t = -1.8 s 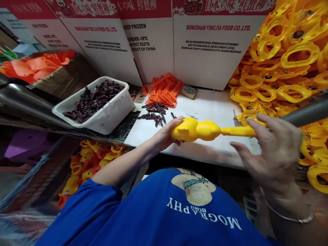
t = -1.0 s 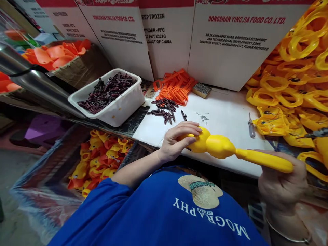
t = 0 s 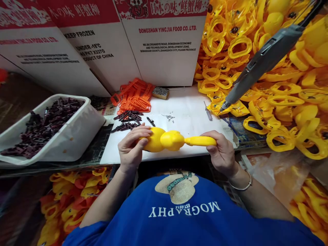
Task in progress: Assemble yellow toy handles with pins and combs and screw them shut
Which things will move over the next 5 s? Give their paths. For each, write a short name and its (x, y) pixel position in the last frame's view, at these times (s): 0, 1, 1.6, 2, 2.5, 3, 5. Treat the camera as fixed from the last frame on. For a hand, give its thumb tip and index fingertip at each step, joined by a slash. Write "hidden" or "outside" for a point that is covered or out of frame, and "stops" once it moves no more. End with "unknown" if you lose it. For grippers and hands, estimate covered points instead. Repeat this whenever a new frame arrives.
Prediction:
assembled yellow duck toy: (175, 141) (177, 140) (181, 127) (195, 132) (195, 135) (206, 131) hidden
left hand: (148, 139)/(148, 136) (145, 128)/(149, 121) (161, 131)/(154, 119) (175, 142)/(168, 119) (179, 146)/(169, 120) (205, 159)/(199, 112) (210, 154)/(205, 154)
right hand: (207, 146)/(200, 136) (203, 125)/(201, 119) (221, 128)/(212, 117) (223, 138)/(220, 129) (214, 141)/(210, 135) (222, 137)/(220, 136) unknown

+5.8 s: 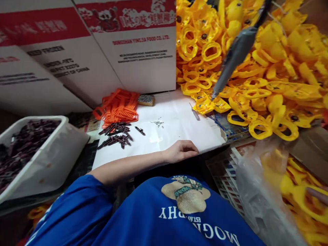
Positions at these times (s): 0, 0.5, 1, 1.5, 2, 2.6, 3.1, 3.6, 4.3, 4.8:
yellow duck half shell: hidden hidden (204, 151) (173, 140) (158, 142) (158, 141) (158, 141) (158, 141) (163, 146) (164, 147)
dark plastic pin: (140, 131) (140, 131) (140, 131) (140, 131) (140, 131) (134, 121) (146, 117) (153, 120) (158, 126) (159, 125)
dark plastic pin: hidden hidden hidden hidden hidden hidden (119, 125) (144, 133) (164, 143) (165, 143)
left hand: (200, 155)/(198, 156) (181, 156)/(188, 140) (170, 118)/(168, 110) (152, 97)/(155, 96) (124, 132)/(124, 134) (127, 136)/(127, 136) (123, 123)/(122, 128) (149, 133)/(151, 132) (165, 151)/(161, 146) (164, 148)/(162, 144)

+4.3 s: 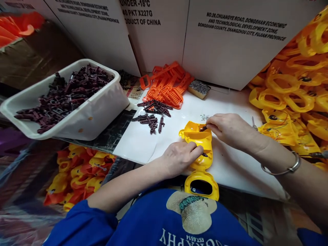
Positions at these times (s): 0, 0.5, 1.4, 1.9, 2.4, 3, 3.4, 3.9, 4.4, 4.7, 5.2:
yellow duck half shell: (202, 157) (203, 160) (204, 159) (204, 160) (203, 159) (203, 159) (205, 161) (205, 164) stops
dark plastic pin: (204, 154) (208, 158) (196, 122) (195, 124) (196, 125) (195, 126) (195, 127) stops
orange comb lever: hidden hidden hidden hidden hidden hidden hidden hidden hidden (190, 70) (251, 144)
left hand: (199, 163)/(197, 153) (202, 161)/(201, 154) (201, 123)/(194, 124) (197, 125)/(196, 124) (196, 127)/(197, 127) (195, 127)/(196, 127) (198, 129)/(198, 129) (172, 86)/(168, 86) (179, 90)/(175, 87) (185, 80)/(176, 88) (204, 139)/(196, 118)
right hand: (209, 124)/(209, 129) (213, 127)/(212, 131) (208, 142)/(209, 127) (211, 143)/(208, 128) (211, 143)/(208, 128) (209, 141)/(209, 127) (206, 128)/(205, 130) (212, 132)/(209, 128) (216, 137)/(213, 132) (229, 132)/(223, 129) (252, 144)/(241, 133)

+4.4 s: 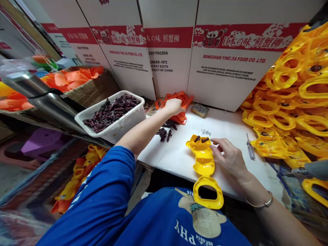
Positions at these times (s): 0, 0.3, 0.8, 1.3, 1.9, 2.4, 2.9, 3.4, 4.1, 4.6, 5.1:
yellow duck half shell: (204, 165) (204, 165) (204, 165) (206, 165) (206, 165) (206, 165) (206, 165) (205, 165) (207, 167) (205, 158) (148, 144)
dark plastic pin: (205, 140) (205, 140) (205, 140) (201, 139) (202, 140) (202, 139) (204, 139) (205, 140) (206, 141) (207, 134) (142, 121)
dark plastic pin: (197, 139) (197, 139) (197, 139) (194, 141) (195, 141) (195, 141) (196, 141) (197, 142) (197, 142) (199, 134) (133, 125)
orange comb lever: hidden (191, 97) (237, 148) (226, 187) (215, 163) (213, 162) (214, 163) (211, 169) (208, 170) (206, 161) (151, 149)
left hand: (184, 110)/(181, 108) (188, 103)/(181, 108) (201, 145)/(196, 129) (198, 150)/(197, 141) (198, 150)/(197, 141) (199, 150)/(198, 140) (200, 150)/(199, 141) (203, 148)/(199, 137) (204, 145)/(204, 141) (205, 148)/(202, 141) (152, 137)/(150, 131)
right hand: (212, 145)/(210, 141) (219, 139)/(216, 137) (236, 148)/(230, 141) (223, 181)/(214, 166) (216, 165)/(206, 151) (214, 164)/(204, 149) (214, 163)/(203, 147) (211, 168)/(201, 150) (207, 177)/(207, 166) (206, 170)/(208, 160) (191, 134)/(188, 134)

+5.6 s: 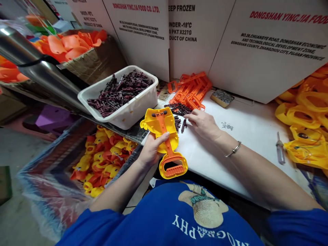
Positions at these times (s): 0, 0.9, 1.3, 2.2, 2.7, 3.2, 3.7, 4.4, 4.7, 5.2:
yellow duck half shell: (167, 141) (167, 140) (197, 151) (217, 159) (217, 157) (218, 158) (218, 156) (218, 159) (219, 160) (212, 159)
dark plastic pin: (165, 113) (167, 112) (207, 123) (238, 134) (243, 136) (240, 135) (239, 137) (240, 140) (233, 136) (224, 131)
dark plastic pin: (154, 115) (157, 115) (195, 121) (224, 130) (226, 131) (227, 135) (224, 139) (224, 144) (226, 149) (211, 131)
orange comb lever: (168, 145) (169, 144) (197, 158) (218, 167) (218, 167) (221, 170) (223, 177) (225, 179) (223, 180) (218, 167)
small metal spring: hidden hidden (214, 136) (229, 146) (229, 144) (227, 142) hidden hidden hidden hidden
left hand: (172, 132)/(168, 123) (174, 131)/(171, 125) (209, 145)/(206, 135) (235, 158)/(222, 141) (238, 156)/(226, 140) (235, 150)/(224, 130) (227, 154)/(217, 130) (225, 159)/(211, 132) (222, 161)/(211, 134) (224, 149)/(216, 139)
right hand: (189, 119)/(183, 118) (179, 111)/(179, 115) (214, 139)/(215, 133) (229, 146)/(229, 147) (231, 141)/(230, 142) (229, 143)/(229, 146) (231, 147)/(226, 150) (235, 147)/(232, 144) (234, 148)/(229, 150) (227, 151)/(225, 138)

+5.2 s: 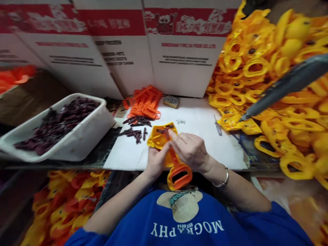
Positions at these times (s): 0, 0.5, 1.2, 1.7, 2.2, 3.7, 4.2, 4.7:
yellow duck half shell: (168, 153) (171, 149) (177, 149) (177, 147) (180, 147) (158, 147) (178, 154) (178, 157)
dark plastic pin: (170, 127) (173, 122) (181, 121) (180, 121) (183, 120) (154, 118) (179, 124) (179, 125)
dark plastic pin: (160, 131) (164, 123) (172, 122) (172, 123) (175, 121) (145, 122) (170, 126) (169, 127)
orange comb lever: (174, 157) (174, 155) (178, 154) (179, 151) (182, 151) (161, 152) (179, 158) (178, 162)
yellow duck half shell with wires: hidden hidden outside outside outside (206, 139) (208, 142) (208, 141)
left hand: (172, 141)/(169, 135) (176, 137)/(176, 131) (179, 138)/(182, 132) (179, 137)/(183, 132) (183, 136)/(185, 132) (160, 132)/(163, 125) (147, 131)/(176, 130) (167, 137)/(186, 138)
right hand: (173, 141)/(169, 132) outside outside outside outside (199, 138)/(196, 129) (208, 133)/(191, 135) (209, 133)/(192, 133)

